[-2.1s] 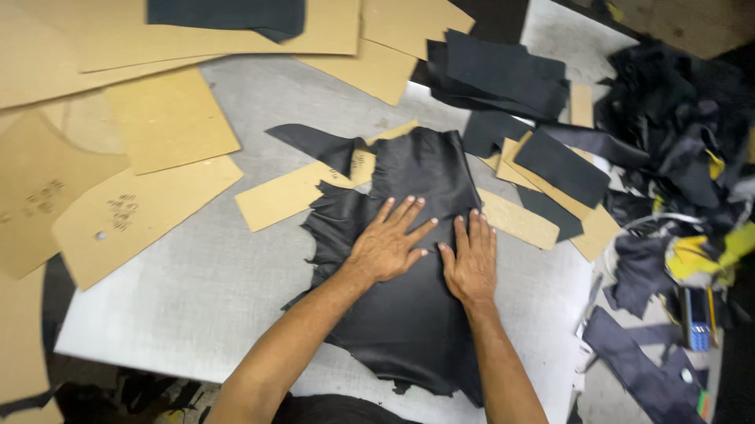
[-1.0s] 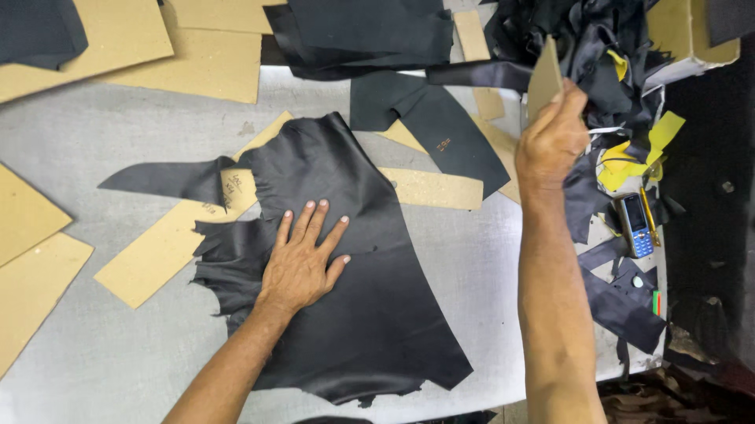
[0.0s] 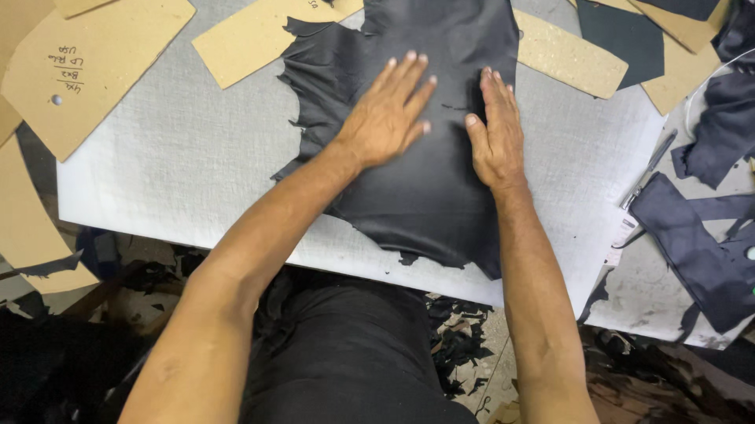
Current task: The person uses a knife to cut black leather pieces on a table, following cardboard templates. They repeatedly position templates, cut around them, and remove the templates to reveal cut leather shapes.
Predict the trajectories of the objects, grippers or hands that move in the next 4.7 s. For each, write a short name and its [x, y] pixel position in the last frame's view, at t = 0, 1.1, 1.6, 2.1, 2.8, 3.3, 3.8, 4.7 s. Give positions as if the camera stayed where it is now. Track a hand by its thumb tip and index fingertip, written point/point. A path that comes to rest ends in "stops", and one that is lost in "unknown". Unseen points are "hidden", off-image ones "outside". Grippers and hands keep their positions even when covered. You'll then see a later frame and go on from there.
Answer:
long curved cardboard template with hole: [684, 73] [692, 63] [678, 131] [667, 187] [422, 206] [421, 226] [422, 235] [501, 188]
left hand: [449, 122]/[456, 62] [340, 179]/[309, 124] [308, 162]/[289, 119] [310, 155]/[296, 158] [324, 201]/[328, 182] [322, 211]/[317, 206] [320, 219]/[313, 205] [316, 221]/[308, 197]
right hand: [459, 106]/[476, 61] [678, 57]/[702, 57] unknown

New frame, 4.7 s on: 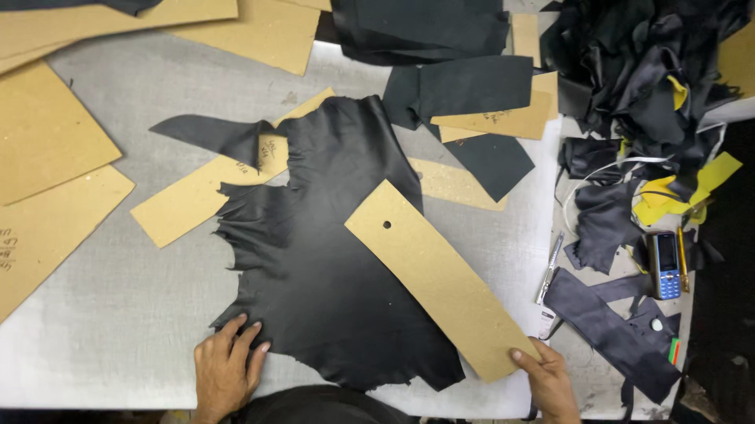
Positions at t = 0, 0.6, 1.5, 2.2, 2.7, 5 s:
long curved cardboard template with hole: [442, 283] [515, 259] stops
curved dark leather strip: [493, 160] [485, 149] [365, 327] [351, 310] [575, 239] [564, 224]
left hand: [266, 346]/[257, 324] [264, 345]/[255, 324] [293, 322]/[291, 305] [255, 296]/[255, 273] [241, 310]/[220, 298] [12, 375]/outside
right hand: [513, 348]/[508, 338] [500, 167]/[496, 162] [452, 308]/[449, 298] [444, 296]/[448, 281] [586, 225]/[597, 204] outside/[404, 402]

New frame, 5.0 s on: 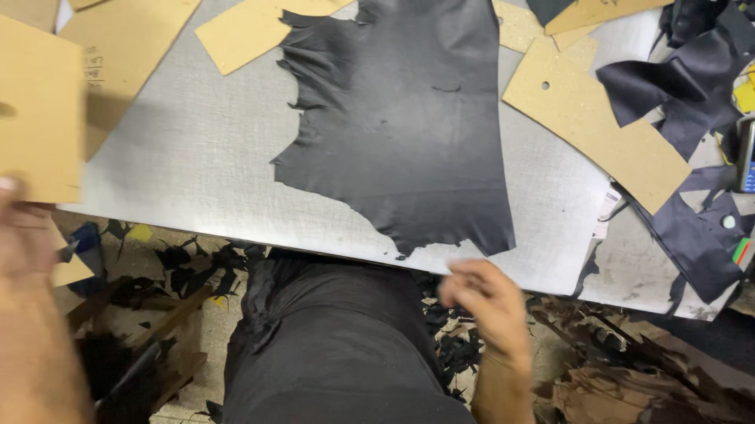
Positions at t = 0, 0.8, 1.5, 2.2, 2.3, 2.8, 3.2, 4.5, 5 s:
wide cardboard template with pointed corner: [38, 112] [527, 151] [428, 182] [428, 192] [427, 196] [425, 178] [435, 153] [449, 176] [440, 162]
left hand: [87, 179]/[62, 145] [293, 237]/[295, 228] [319, 192]/[325, 176] [325, 193]/[326, 176] [325, 190]/[326, 177] [325, 181]/[320, 173] [325, 169]/[315, 153] [347, 207]/[343, 176] [369, 219]/[374, 194]
right hand: [457, 292]/[452, 267] [575, 192]/[577, 167] [496, 181]/[507, 160] [492, 214]/[509, 192] [491, 216]/[508, 196] [509, 197]/[521, 180] [526, 159]/[533, 135] [488, 255]/[474, 252] [453, 256]/[445, 247]

